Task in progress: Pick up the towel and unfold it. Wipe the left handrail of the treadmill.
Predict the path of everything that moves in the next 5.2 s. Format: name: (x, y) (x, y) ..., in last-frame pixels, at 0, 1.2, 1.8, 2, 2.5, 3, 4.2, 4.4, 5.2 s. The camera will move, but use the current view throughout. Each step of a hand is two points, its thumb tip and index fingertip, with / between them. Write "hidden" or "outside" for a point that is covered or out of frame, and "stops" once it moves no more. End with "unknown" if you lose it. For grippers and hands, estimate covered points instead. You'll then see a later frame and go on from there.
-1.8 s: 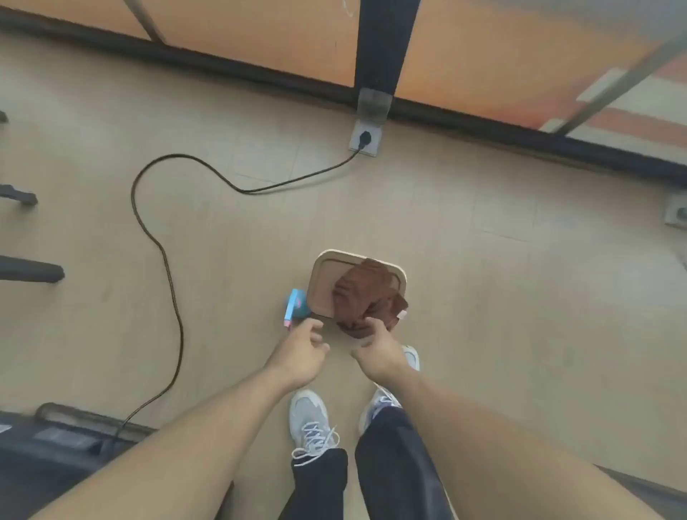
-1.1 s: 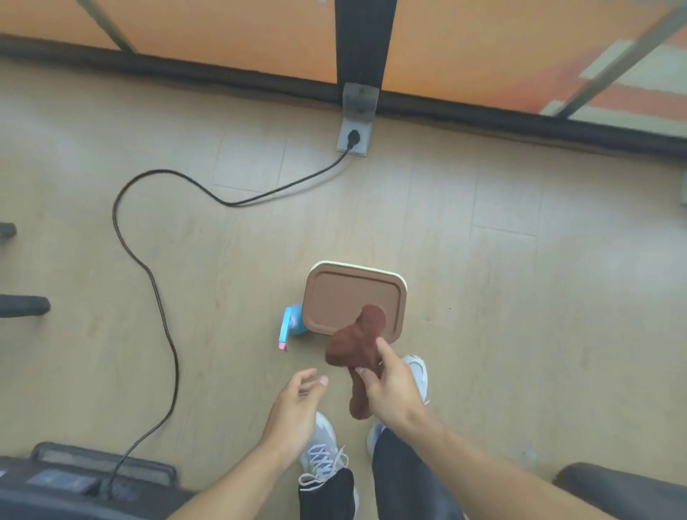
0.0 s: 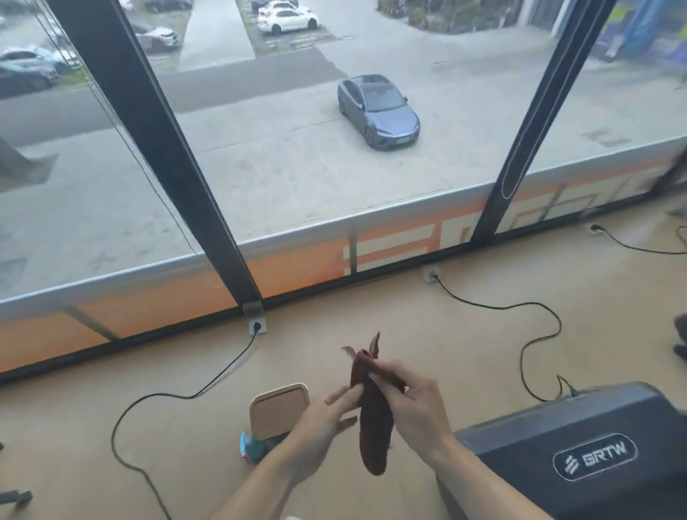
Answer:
brown towel: (374, 407) outside outside outside hidden hidden hidden hidden hidden
left hand: (362, 391)/(371, 389) outside outside outside unknown
right hand: (375, 374)/(365, 366) outside outside outside unknown

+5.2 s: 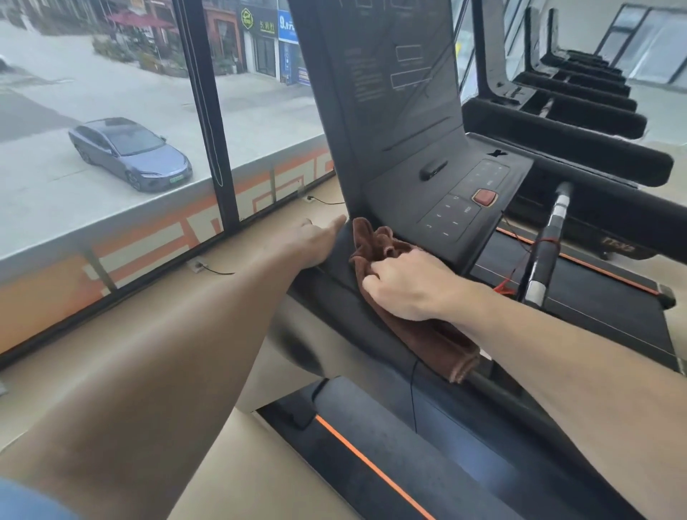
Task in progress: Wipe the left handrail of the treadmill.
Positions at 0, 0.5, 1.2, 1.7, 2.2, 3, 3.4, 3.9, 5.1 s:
brown towel: (413, 316) (421, 310) (402, 291) (386, 283) (370, 301) (434, 324) (382, 339) (492, 436) outside
left hand: (342, 214)/(303, 225) (339, 209)/(306, 221) (338, 212)/(308, 228) (345, 205)/(325, 232) (346, 214)/(336, 226) (363, 263)/(349, 257) (371, 261)/(377, 237) (468, 341)/(455, 299) outside
right hand: (368, 266)/(375, 282) (374, 266)/(380, 278) (396, 287)/(392, 299) (399, 285)/(379, 280) (334, 334)/(309, 304) (439, 293)/(444, 312) (393, 382)/(389, 304) (557, 515)/(509, 401) outside

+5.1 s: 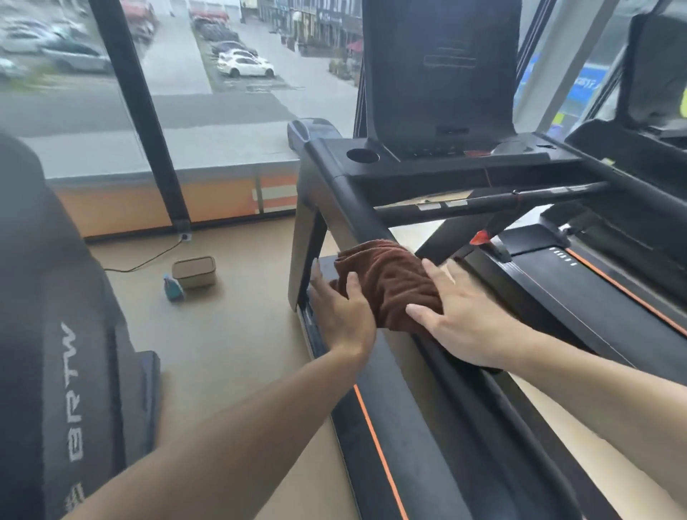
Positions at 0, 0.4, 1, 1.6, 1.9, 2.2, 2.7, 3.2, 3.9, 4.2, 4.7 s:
brown towel: (386, 284) (368, 256) (326, 196) (324, 205) (358, 246) (404, 320) (498, 466) (420, 335) (361, 252) (366, 258) (439, 334)
left hand: (350, 272)/(329, 260) (356, 244)/(379, 253) (308, 179)/(330, 191) (302, 216)/(312, 223) (348, 239)/(358, 242) (401, 321)/(408, 312) (454, 440)/(459, 446) (391, 283)/(409, 304) (361, 253)/(354, 243) (362, 267)/(366, 264) (432, 377)/(427, 360)
right hand: (406, 305)/(415, 260) (375, 283)/(372, 229) (332, 203)/(326, 168) (332, 212)/(323, 181) (353, 258)/(341, 234) (397, 336)/(382, 301) outside/(470, 461) (424, 332)/(411, 286) (361, 253)/(343, 228) (362, 260)/(345, 249) (440, 372)/(403, 346)

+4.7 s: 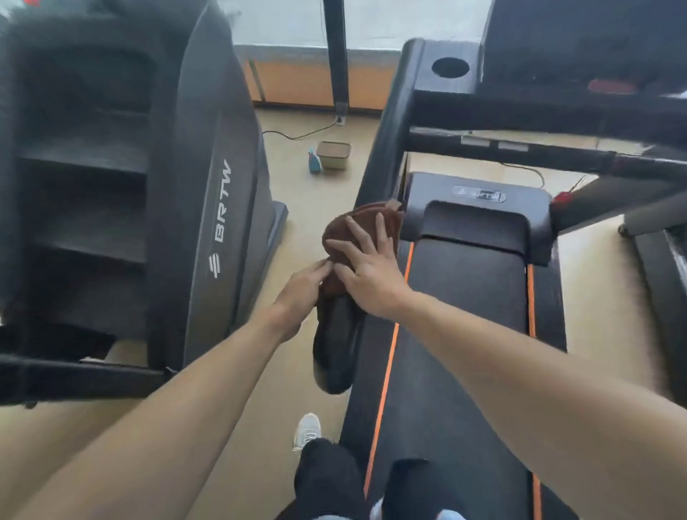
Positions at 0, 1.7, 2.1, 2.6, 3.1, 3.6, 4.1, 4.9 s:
brown towel: (360, 241) (450, 153) (446, 120) (430, 155) (446, 160) (447, 154) (491, 153) (460, 158)
left hand: (329, 260)/(345, 255) (437, 181)/(417, 173) (399, 126)/(391, 114) (380, 120)/(364, 141) (381, 119)/(370, 146) stops
right hand: (337, 261)/(329, 237) (476, 158)/(443, 166) (466, 116)/(435, 118) (415, 160)/(425, 139) (424, 157)/(423, 158) (438, 158)/(439, 145) (482, 156)/(487, 147) (456, 155)/(464, 148)

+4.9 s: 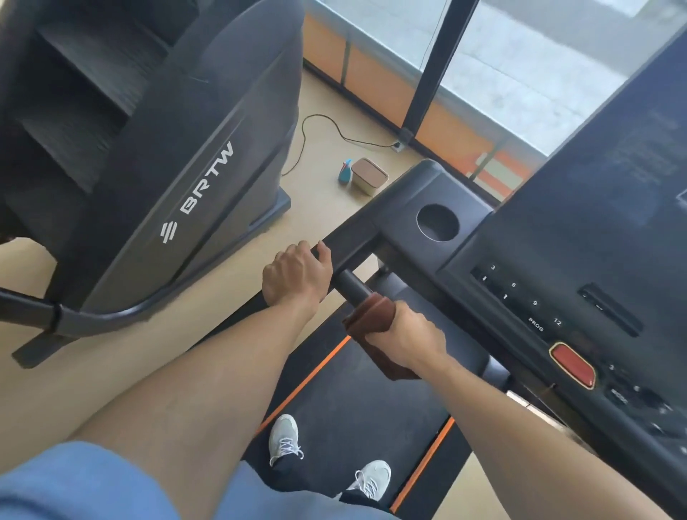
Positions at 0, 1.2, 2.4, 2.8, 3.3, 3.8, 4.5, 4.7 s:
brown towel: (376, 330) (353, 314) (354, 307) (349, 313) (352, 307) (392, 338) (456, 407) (455, 400)
left hand: (319, 242)/(307, 254) (320, 242)/(307, 257) (321, 242)/(308, 258) (320, 242)/(308, 256) (320, 241)/(309, 251) (355, 330)/(370, 283) (408, 385)/(422, 334) (365, 335)/(385, 283)
right hand: (370, 327)/(390, 320) (358, 281)/(351, 284) (344, 298)/(361, 286) (359, 278)/(361, 262) (334, 303)/(359, 283) (384, 339)/(406, 318) (457, 412)/(475, 385) (452, 402)/(468, 382)

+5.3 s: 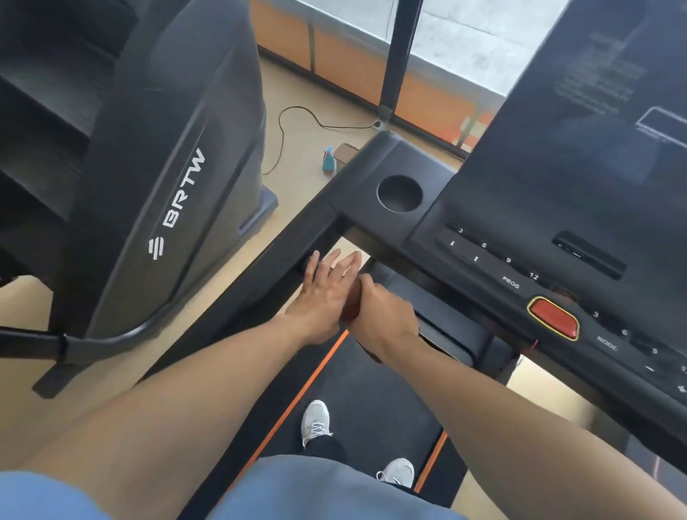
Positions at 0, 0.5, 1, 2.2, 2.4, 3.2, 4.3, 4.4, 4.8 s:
brown towel: (354, 303) (358, 311) (429, 365) (428, 360) (444, 374) outside (543, 467) (550, 477) (568, 462)
left hand: (327, 306)/(353, 249) (333, 310)/(356, 256) (333, 315)/(351, 272) (369, 333)/(355, 268) (417, 292)/(378, 299) (644, 516)/(600, 496) (471, 431)/(502, 378) (472, 433)/(499, 374) (481, 437)/(489, 369)
right hand: (352, 310)/(360, 292) (356, 316)/(371, 297) (429, 371)/(439, 344) (430, 378)/(434, 341) (465, 401)/(457, 354) outside (522, 460)/(514, 433) (524, 463)/(515, 440) (567, 488)/(574, 462)

